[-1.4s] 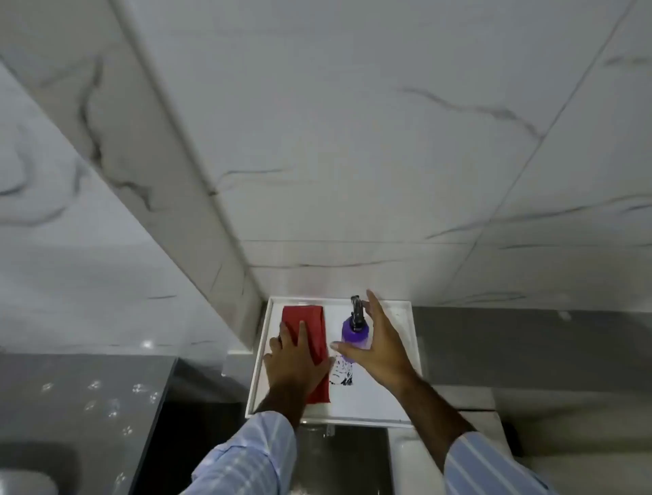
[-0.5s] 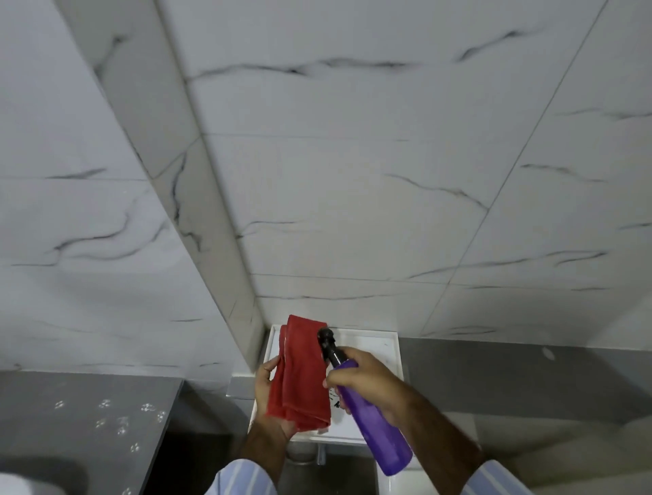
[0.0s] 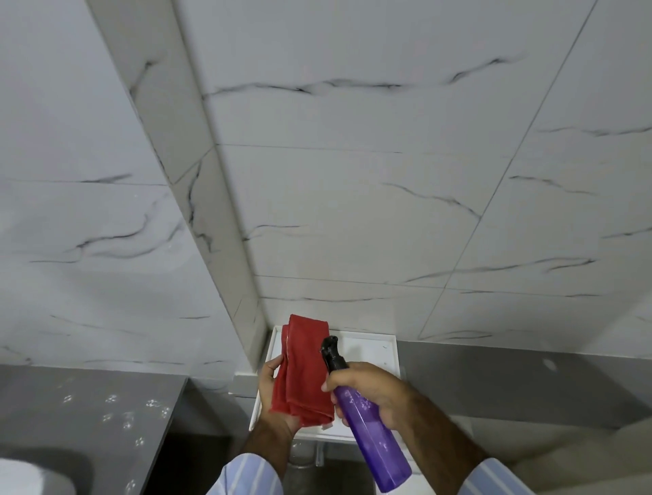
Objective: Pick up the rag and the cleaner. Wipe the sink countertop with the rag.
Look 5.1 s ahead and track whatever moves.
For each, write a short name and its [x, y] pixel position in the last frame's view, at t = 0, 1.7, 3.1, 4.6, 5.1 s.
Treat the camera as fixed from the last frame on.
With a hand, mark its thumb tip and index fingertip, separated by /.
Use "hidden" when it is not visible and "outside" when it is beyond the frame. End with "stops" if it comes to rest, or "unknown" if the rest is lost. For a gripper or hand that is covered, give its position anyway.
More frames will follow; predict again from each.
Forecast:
red folded rag: [304, 369] [242, 432] [48, 389] [134, 400] [129, 420]
purple spray bottle: [366, 423] [340, 359] hidden hidden hidden
left hand: [287, 357]/[316, 361] [233, 415]/[265, 407] [17, 408]/[25, 407] outside outside
right hand: [324, 397]/[327, 392] [333, 398]/[330, 422] [100, 397]/[94, 393] [124, 423]/[118, 399] [108, 442]/[114, 407]

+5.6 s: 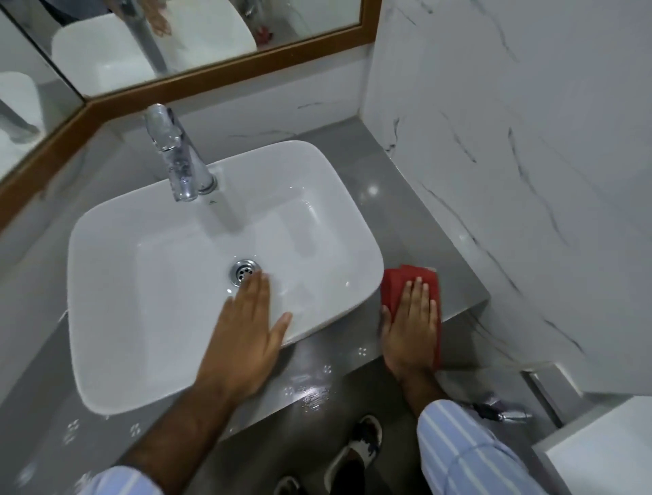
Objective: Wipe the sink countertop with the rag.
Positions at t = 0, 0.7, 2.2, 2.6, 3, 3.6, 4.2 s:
red folded rag: [411, 308] [298, 374] [192, 429] [130, 455] [120, 451] [78, 444] outside
left hand: [285, 314]/[263, 273] [155, 365]/[141, 328] [49, 452]/[10, 407] outside outside outside outside
right hand: [387, 308]/[414, 287] [291, 377]/[308, 342] [185, 441]/[201, 396] [117, 456]/[123, 405] [97, 442]/[116, 391] [48, 444]/[71, 391] outside

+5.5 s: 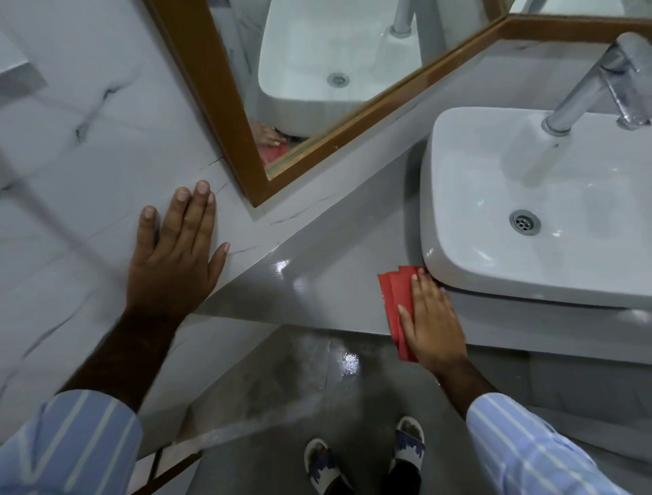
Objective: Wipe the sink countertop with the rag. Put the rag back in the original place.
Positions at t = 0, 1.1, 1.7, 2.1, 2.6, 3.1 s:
red folded rag: [405, 311] [377, 306] [439, 328] outside outside outside
left hand: [221, 239]/[201, 189] [350, 278]/[329, 265] [401, 309]/[400, 301] [636, 380]/[630, 360] outside outside
right hand: [406, 306]/[420, 278] [417, 343]/[416, 360] [480, 347]/[478, 356] outside outside outside

